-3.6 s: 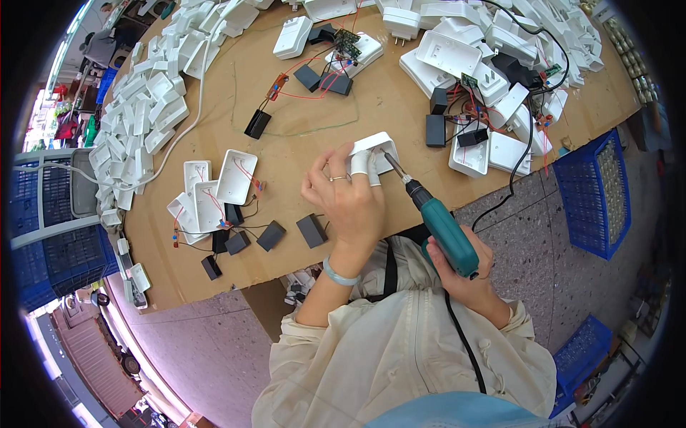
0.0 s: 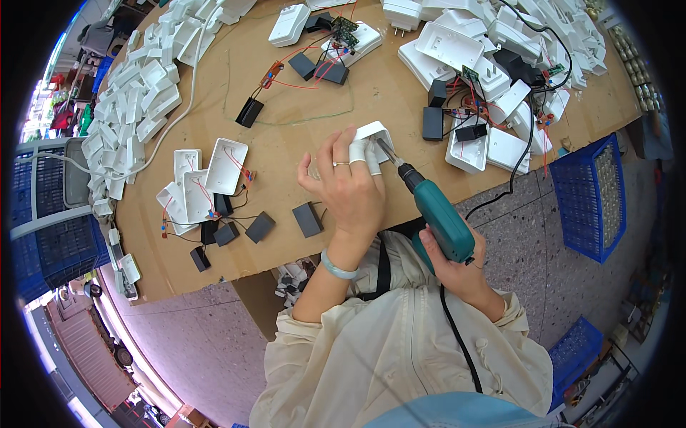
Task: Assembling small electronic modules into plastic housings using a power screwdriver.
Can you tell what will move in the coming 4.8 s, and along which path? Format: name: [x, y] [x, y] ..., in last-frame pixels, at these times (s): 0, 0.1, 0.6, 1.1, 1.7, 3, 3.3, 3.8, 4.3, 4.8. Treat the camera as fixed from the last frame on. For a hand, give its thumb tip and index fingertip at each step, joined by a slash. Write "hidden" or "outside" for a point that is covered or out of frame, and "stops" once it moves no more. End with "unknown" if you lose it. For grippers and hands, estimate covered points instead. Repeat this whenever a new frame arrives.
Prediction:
teal soldering gun: [441, 217] [440, 218] [443, 218] [463, 235] [447, 216] stops
right hand: [420, 234]/[431, 223] [421, 234]/[431, 222] [422, 238]/[432, 224] [438, 253]/[444, 240] [426, 239]/[432, 224] [422, 233]/[430, 221] stops

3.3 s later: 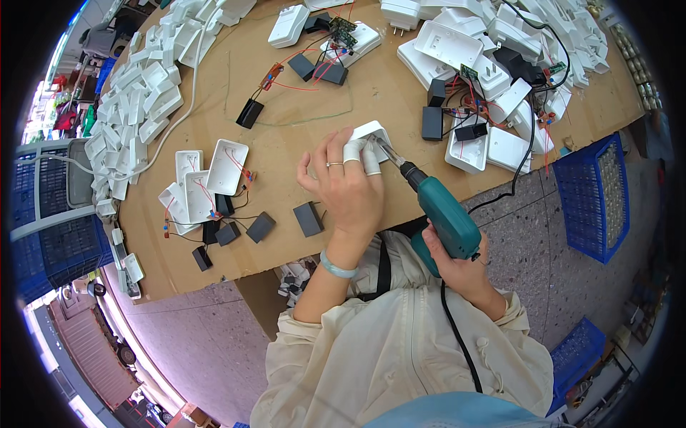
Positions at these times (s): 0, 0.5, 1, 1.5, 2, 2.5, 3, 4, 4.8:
teal soldering gun: [445, 214] [448, 215] [443, 213] [444, 215] [451, 219] [456, 223] [462, 230] [466, 235] [445, 215]
left hand: [361, 151]/[357, 138] [363, 153]/[358, 140] [362, 152]/[357, 141] [362, 151]/[357, 139] [363, 152]/[358, 138] [363, 152]/[358, 138] [370, 168]/[359, 156] [360, 167]/[356, 157] [362, 150]/[354, 139]
right hand: [424, 234]/[431, 221] [424, 236]/[431, 222] [423, 232]/[430, 223] [424, 234]/[430, 222] [427, 240]/[432, 225] [431, 243]/[436, 229] [434, 250]/[440, 237] [440, 253]/[444, 240] [423, 235]/[429, 222]

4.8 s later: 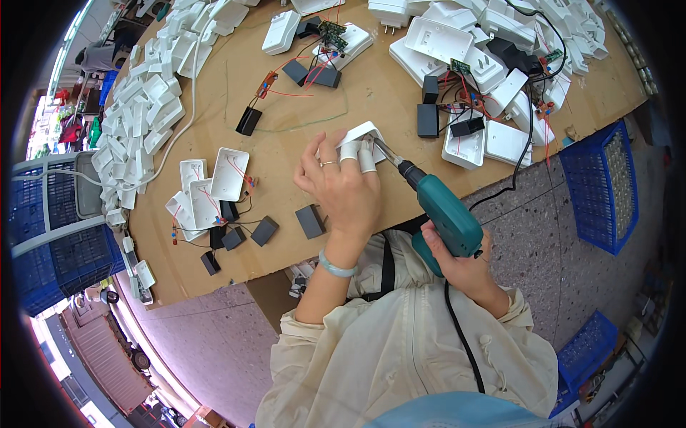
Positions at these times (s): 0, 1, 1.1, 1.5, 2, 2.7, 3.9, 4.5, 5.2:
teal soldering gun: [446, 213] [440, 211] [440, 212] [441, 214] [444, 215] hidden [471, 228] [445, 214] [444, 214]
left hand: [360, 152]/[351, 140] [362, 153]/[356, 138] [362, 153]/[356, 138] [365, 154]/[355, 143] [366, 153]/[356, 142] [364, 151]/[354, 142] [367, 158]/[358, 159] [364, 160]/[359, 159] [364, 160]/[359, 151]

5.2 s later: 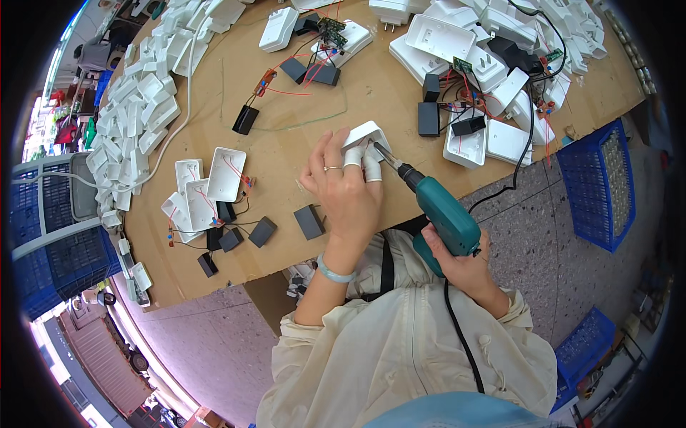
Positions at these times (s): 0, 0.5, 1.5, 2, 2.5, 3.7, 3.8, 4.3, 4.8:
teal soldering gun: [445, 213] [444, 216] [445, 217] [479, 226] [477, 226] [498, 216] [499, 217] [557, 217] [554, 209]
white plastic housing: [364, 141] [366, 140] [365, 141] [366, 141] [366, 142] [236, 174] stops
white plastic housing: [439, 37] [439, 37] [439, 37] [439, 37] [439, 37] [439, 37] [439, 37] [434, 36] [348, 70]
left hand: [363, 159]/[358, 150] [363, 160]/[359, 150] [363, 159]/[359, 148] [367, 158]/[360, 146] [365, 157]/[357, 145] [285, 63]/[286, 54] [284, 63]/[288, 54] [405, 48]/[390, 52] [376, 82]/[372, 82]
right hand: [425, 235]/[430, 223] [424, 235]/[432, 222] [427, 237]/[435, 224] [451, 248]/[453, 223] [449, 249]/[451, 224] [469, 235]/[473, 213] [471, 234]/[475, 212] [526, 221]/[530, 204] [530, 214]/[533, 196]

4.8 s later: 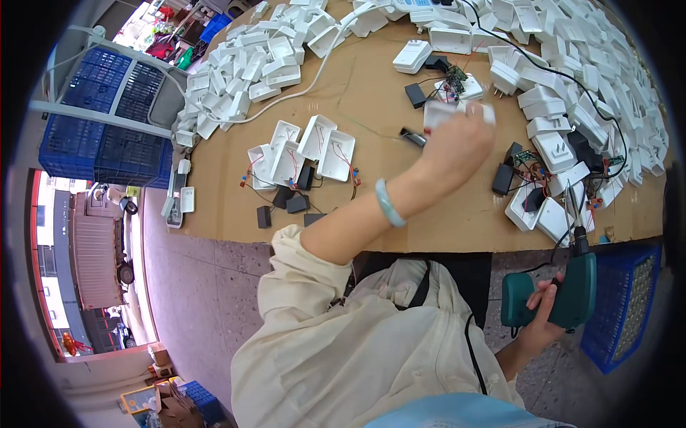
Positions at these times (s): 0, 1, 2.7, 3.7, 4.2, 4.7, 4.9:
teal soldering gun: [573, 289] [547, 283] [480, 265] [477, 261] [475, 263] [477, 264] [487, 275]
white plastic housing: [459, 113] [468, 167] [432, 173] stops
black capacitor with wired circuit board: [413, 137] [373, 195] [365, 199] stops
left hand: [475, 132]/[472, 131] [437, 168]/[452, 150] [439, 188]/[433, 182] stops
right hand: [553, 286]/[560, 273] [519, 287]/[530, 270] [458, 274]/[471, 262] [456, 268]/[467, 261] [455, 269]/[467, 264] [457, 272]/[469, 262] [461, 281]/[474, 269]

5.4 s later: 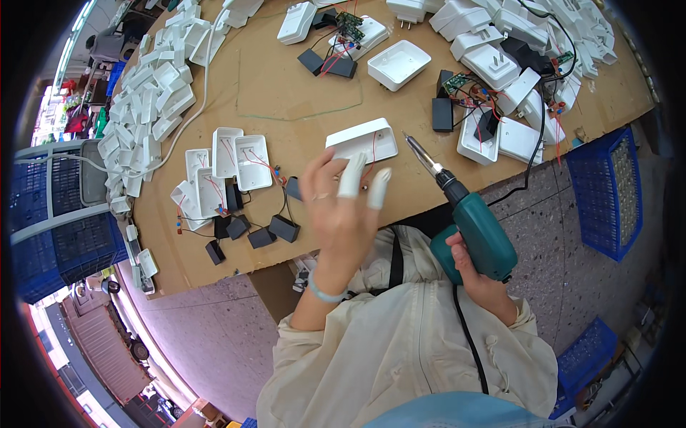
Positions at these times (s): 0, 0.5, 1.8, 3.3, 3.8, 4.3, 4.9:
teal soldering gun: [480, 233] [488, 233] [459, 231] [447, 219] [444, 219] stops
left hand: [364, 172]/[356, 158] [341, 233]/[356, 214] [364, 171]/[364, 151] [376, 156]/[367, 147] stops
right hand: [450, 248]/[457, 236] [459, 250]/[463, 224] [438, 246]/[447, 226] [427, 235]/[437, 217] [426, 235]/[436, 217] unknown

